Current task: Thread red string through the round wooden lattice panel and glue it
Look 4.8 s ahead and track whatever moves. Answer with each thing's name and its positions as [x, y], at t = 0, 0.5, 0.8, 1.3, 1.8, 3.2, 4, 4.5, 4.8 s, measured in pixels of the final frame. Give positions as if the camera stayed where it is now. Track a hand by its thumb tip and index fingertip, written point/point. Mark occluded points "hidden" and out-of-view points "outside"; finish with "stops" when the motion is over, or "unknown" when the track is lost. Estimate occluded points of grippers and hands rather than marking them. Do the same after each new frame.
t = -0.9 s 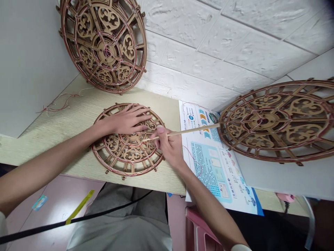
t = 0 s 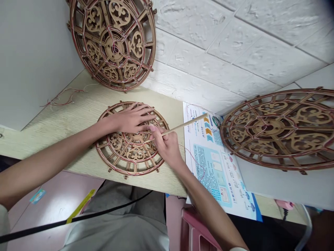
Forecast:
thin wooden stick: [176, 128] [185, 131] [181, 129] [178, 128] [173, 126] [165, 154] [167, 156] [175, 149] [172, 148]
thin red string: [192, 156] [192, 156] [192, 156] [192, 156] [192, 156] [150, 146] [155, 144] [155, 139] [153, 140]
left hand: [151, 129]/[155, 117] [150, 129]/[156, 118] [151, 129]/[155, 118] [151, 129]/[156, 118] [149, 129]/[155, 118] [149, 122]/[149, 106] [154, 128]/[157, 117] [155, 141]/[147, 144] [152, 144]/[149, 146]
right hand: [150, 126]/[150, 142] [159, 127]/[152, 142] [155, 126]/[151, 142] [152, 127]/[150, 142] [147, 126]/[149, 142] [152, 154]/[155, 152] [156, 146]/[161, 147] [157, 137]/[166, 143] [156, 137]/[162, 142]

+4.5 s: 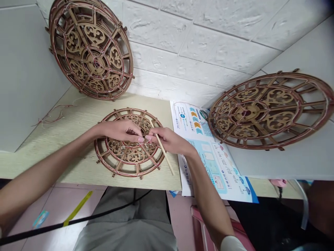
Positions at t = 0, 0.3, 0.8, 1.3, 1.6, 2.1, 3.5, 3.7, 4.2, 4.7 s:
thin wooden stick: [162, 147] [159, 147] [154, 150] [145, 149] [145, 149] [145, 149] [145, 150] [145, 149] [145, 149] [146, 146]
left hand: [143, 142]/[137, 147] [141, 145]/[140, 148] [139, 143]/[137, 146] [138, 142]/[134, 145] [138, 143]/[134, 146] [139, 143]/[135, 145] [140, 144]/[138, 145] [140, 147]/[137, 145] [138, 144]/[136, 144] [136, 144]/[136, 144]
right hand: [144, 139]/[154, 143] [142, 139]/[151, 143] [142, 141]/[143, 145] stops

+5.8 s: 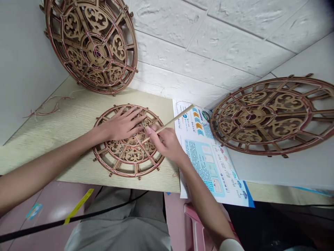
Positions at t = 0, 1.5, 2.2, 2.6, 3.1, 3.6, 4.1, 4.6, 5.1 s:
thin wooden stick: [168, 124] [167, 123] [170, 123] [165, 124] [172, 122] [168, 123] [210, 119] [193, 122] [187, 121]
right hand: [147, 129]/[151, 142] [146, 130]/[152, 144] [147, 129]/[153, 144] [144, 130]/[152, 145] [149, 127]/[151, 142] [146, 131]/[151, 145] [168, 118]/[161, 131] [170, 110]/[162, 116] [166, 111]/[161, 122]

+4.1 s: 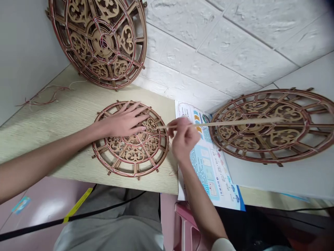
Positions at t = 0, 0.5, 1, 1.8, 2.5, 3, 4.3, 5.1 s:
thin wooden stick: [219, 123] [198, 125] [192, 124] [186, 124] [185, 124] [181, 124] [189, 125] [167, 152]
thin red string: [173, 169] [173, 169] [173, 169] [173, 169] [173, 169] [173, 169] [173, 169] [150, 180]
left hand: [144, 129]/[148, 118] [143, 141]/[140, 135] [143, 140]/[139, 135] [138, 140]/[138, 135] [138, 140]/[137, 134] [138, 140]/[137, 134] [141, 127]/[140, 111] [138, 125]/[136, 105]
right hand: [175, 119]/[165, 131] [176, 111]/[166, 116] [173, 112]/[165, 122] [169, 114]/[161, 123] [168, 114]/[160, 123] [165, 116]/[160, 124] [180, 109]/[169, 114] [146, 153]/[153, 154]

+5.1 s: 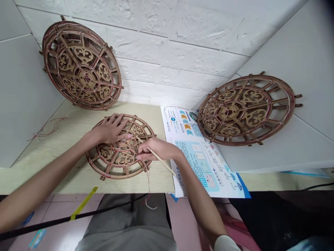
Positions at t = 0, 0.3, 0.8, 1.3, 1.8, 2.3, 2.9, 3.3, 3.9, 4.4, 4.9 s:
thin wooden stick: [156, 155] [160, 153] [154, 155] [149, 154] [146, 153] [144, 154] [143, 153] [143, 152] [143, 152] [162, 136] [156, 132]
thin red string: [148, 185] [144, 179] [151, 174] [150, 169] stops
left hand: [130, 136]/[126, 119] [130, 136]/[129, 120] [132, 141]/[134, 126] [131, 145]/[134, 127] [130, 147]/[134, 126] [130, 149]/[134, 127] [129, 146]/[134, 126] [130, 147]/[133, 127] [130, 150]/[134, 128] stops
right hand: [136, 159]/[145, 159] [134, 152]/[140, 152] [129, 147]/[138, 153] [128, 145]/[137, 148] [129, 146]/[135, 150] [131, 147]/[133, 151] [132, 147]/[134, 151] [132, 148]/[136, 149] [133, 147]/[137, 149] [140, 126]/[139, 137] [132, 135]/[136, 148]

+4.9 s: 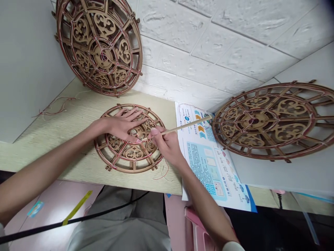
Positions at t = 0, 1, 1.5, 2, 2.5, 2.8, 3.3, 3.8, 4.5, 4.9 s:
thin wooden stick: [177, 129] [169, 129] [163, 130] [183, 129] [171, 127] [177, 128] [168, 128] [176, 124] [170, 124] [171, 121]
right hand: [151, 128]/[149, 142] [145, 131]/[148, 143] [144, 131]/[148, 144] [153, 128]/[151, 143] [147, 130]/[150, 144] [150, 128]/[152, 144] [144, 130]/[150, 144] [155, 121]/[150, 138] [149, 125]/[147, 140] [152, 121]/[148, 138]

